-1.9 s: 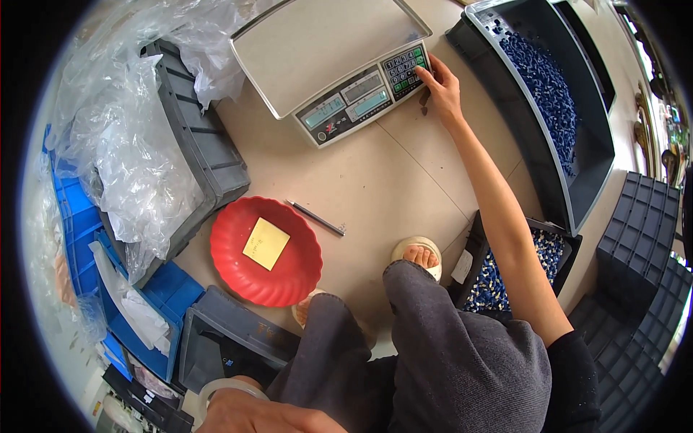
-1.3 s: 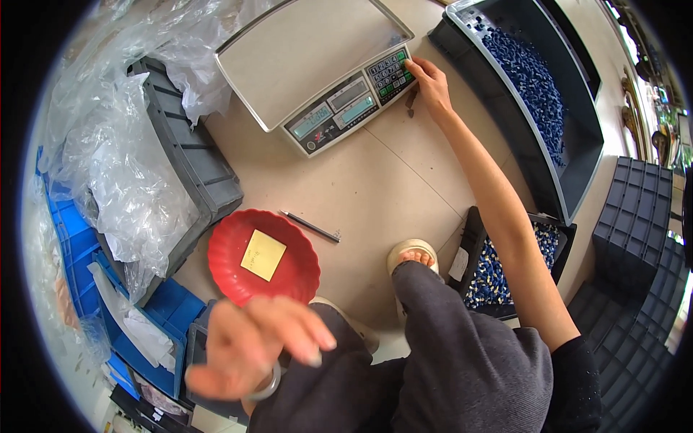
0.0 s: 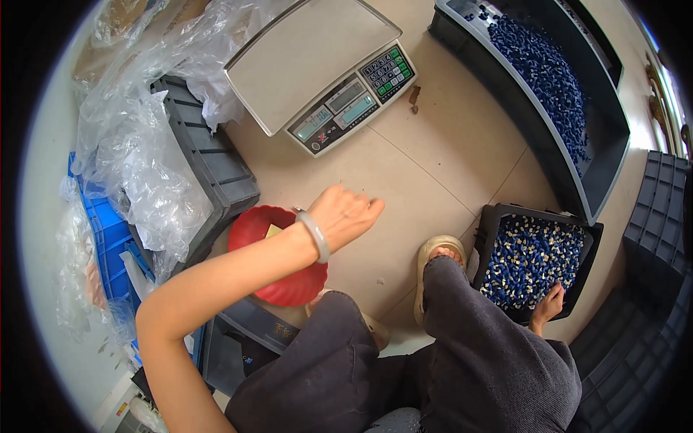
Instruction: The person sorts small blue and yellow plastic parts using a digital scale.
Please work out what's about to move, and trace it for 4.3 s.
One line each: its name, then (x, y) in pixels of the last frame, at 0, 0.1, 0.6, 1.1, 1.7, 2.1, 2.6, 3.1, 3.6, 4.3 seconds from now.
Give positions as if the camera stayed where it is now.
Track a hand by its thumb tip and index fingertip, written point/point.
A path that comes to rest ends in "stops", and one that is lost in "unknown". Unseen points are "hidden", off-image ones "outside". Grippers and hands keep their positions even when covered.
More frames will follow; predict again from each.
handful of blue and yellow plastic parts: hidden hidden hidden (338, 243) (334, 242) (328, 234) (321, 223) (313, 212) stops
left hand: (351, 222)/(373, 201) (359, 241)/(387, 221) (354, 208)/(395, 201) (327, 217)/(340, 230) (325, 214)/(335, 232) (270, 136)/(273, 130) (251, 124)/(261, 121) (278, 195)/(314, 171) (277, 194)/(312, 169) (274, 201)/(312, 175)
right hand: (559, 283)/(556, 282) (564, 282)/(557, 282) (371, 241)/(369, 228) (395, 130)/(400, 112) (403, 54)/(400, 48) (411, 28)/(413, 28) (410, 17)/(413, 20) (343, 211)/(341, 193) (336, 220)/(337, 200) (340, 217)/(341, 206)

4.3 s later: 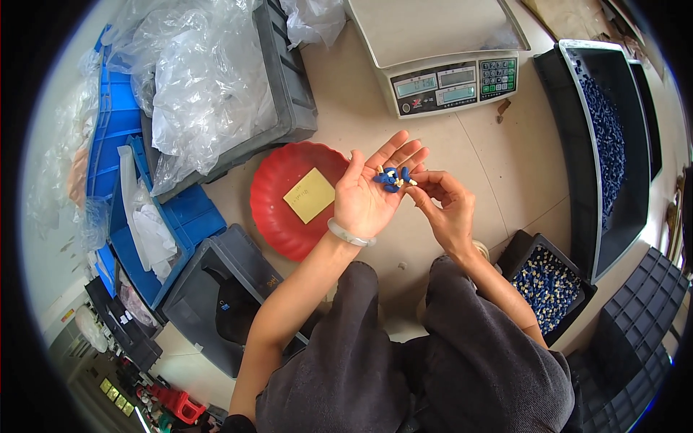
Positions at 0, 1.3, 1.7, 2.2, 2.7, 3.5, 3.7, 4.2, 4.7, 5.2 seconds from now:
handful of blue and yellow plastic parts: (393, 179) (392, 175) (389, 176) (394, 186) (394, 185) (392, 180) (393, 181) (397, 187) (404, 124) (411, 37)
left hand: (355, 144)/(406, 136) (358, 144)/(404, 136) (369, 150)/(402, 139) (390, 161)/(417, 155) (387, 163)/(407, 158) (387, 160)/(408, 154) (392, 159)/(414, 153) (396, 162)/(421, 162) (373, 83)/(429, 81) (382, 10)/(426, 9)
right hand: (412, 189)/(415, 179) (434, 180)/(440, 163) (428, 183)/(434, 168) (409, 201)/(404, 183) (461, 146)/(467, 131) (512, 70)/(515, 71) (510, 105)/(515, 94) (415, 200)/(402, 185) (421, 131)/(402, 109) (455, 2)/outside

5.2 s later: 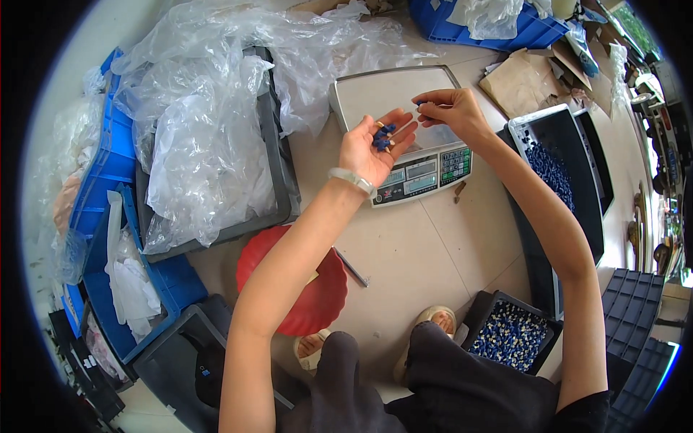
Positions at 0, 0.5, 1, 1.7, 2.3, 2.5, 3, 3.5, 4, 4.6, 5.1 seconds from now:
handful of blue and yellow plastic parts: (384, 136) (389, 143) (418, 107) stops
pinch of blue and yellow plastic parts: hidden hidden hidden hidden hidden (516, 349) (468, 153) (435, 132) stops
pinch of blue and yellow plastic parts: hidden hidden hidden hidden hidden hidden hidden hidden (516, 349) (459, 159) (386, 118)
left hand: (366, 116)/(400, 115) (353, 119)/(401, 121) (350, 94)/(378, 97) (329, 111)/(352, 105) (324, 135)/(343, 130) (322, 137)/(339, 133) (350, 159)/(366, 158) (316, 163)/(329, 157) (322, 156)/(336, 152) (343, 169)/(357, 165) (307, 174)/(320, 167)
right hand: (423, 107)/(416, 102) (395, 137)/(383, 129) (511, 163)/(504, 155) (507, 349)/(511, 342) (502, 346)/(507, 341) (519, 349)/(518, 345) (476, 154)/(472, 147) (530, 321)/(540, 317) (516, 348)/(517, 346) (468, 174)/(470, 162) (543, 304)/(551, 300)

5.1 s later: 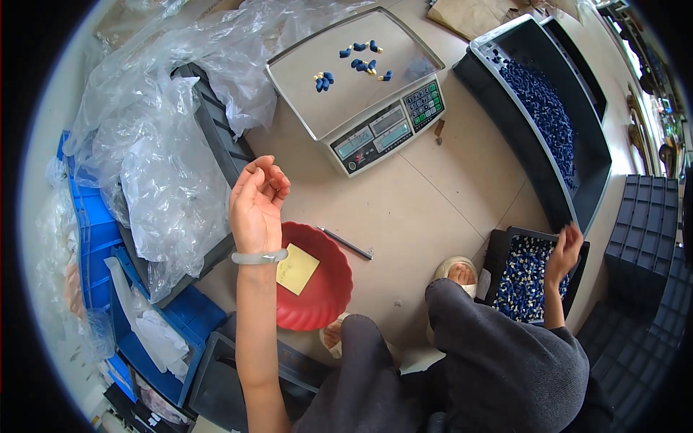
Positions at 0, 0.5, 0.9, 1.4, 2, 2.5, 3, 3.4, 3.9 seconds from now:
pinch of blue and yellow plastic parts: hidden hidden (542, 283) (505, 190) (391, 52) (369, 57) stops
small blue and yellow plastic part: hidden hidden hidden hidden hidden hidden (418, 237) (392, 229) (406, 240)
pinch of blue and yellow plastic parts: hidden hidden hidden hidden hidden hidden hidden (547, 286) (498, 174)
left hand: (258, 173)/(269, 160) (262, 165)/(273, 153) (257, 153)/(268, 139) (282, 159)/(295, 149) (395, 220)/(395, 208) (391, 219)/(396, 213) (427, 239)/(430, 231) (413, 235)/(416, 225) (419, 246)/(422, 236)
right hand: (560, 230)/(568, 224) (538, 279)/(540, 274) (545, 282)/(545, 280) (518, 186)/(510, 183) (396, 48)/(391, 41) (544, 263)/(553, 254) (535, 294)/(538, 288) (549, 285)/(544, 281) (517, 163)/(493, 157)

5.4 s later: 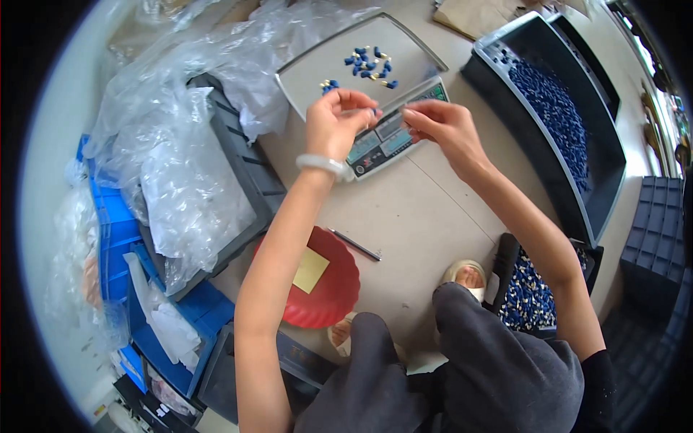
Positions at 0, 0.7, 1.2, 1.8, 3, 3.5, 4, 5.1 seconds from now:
small blue and yellow plastic part: (376, 113) (335, 104) stops
pinch of blue and yellow plastic parts: hidden hidden (546, 284) (550, 253) (380, 64) (380, 64) (380, 64) hidden
pinch of blue and yellow plastic parts: hidden hidden hidden hidden hidden (555, 295) (557, 290) (373, 73)
left hand: (370, 118)/(369, 107) (266, 171)/(270, 157) (278, 168)/(284, 154) (278, 172)/(286, 162) (284, 170)/(293, 160) (285, 173)/(294, 164) unknown
right hand: (415, 116)/(409, 115) (538, 280)/(547, 274) (545, 285)/(545, 283) (561, 243)/(546, 248) (541, 287)/(549, 283) (554, 293)/(554, 290) (559, 289)/(557, 287) (650, 233)/(670, 235)

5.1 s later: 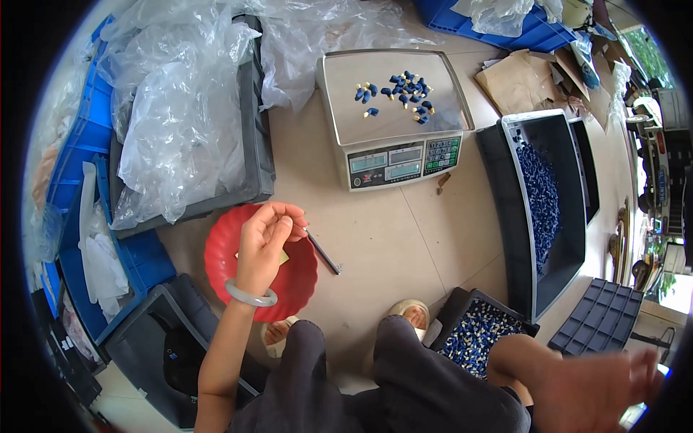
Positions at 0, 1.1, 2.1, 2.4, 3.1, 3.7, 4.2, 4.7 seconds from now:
pinch of blue and yellow plastic parts: hidden hidden hidden hidden hidden hidden (469, 368) (482, 310)
left hand: (292, 216)/(304, 214) (281, 224)/(293, 220) (265, 214)/(274, 214) (268, 213)/(277, 212) (264, 213)/(274, 211) (267, 211)/(278, 211) (268, 211)/(280, 211) (279, 213)/(291, 212)
right hand: (600, 318)/(617, 323) (492, 198)/(511, 172) (424, 186)/(437, 164) (423, 184)/(434, 162) (449, 231)/(466, 214) (464, 365)/(469, 364) (471, 365)/(469, 365) (488, 310)/(481, 309)

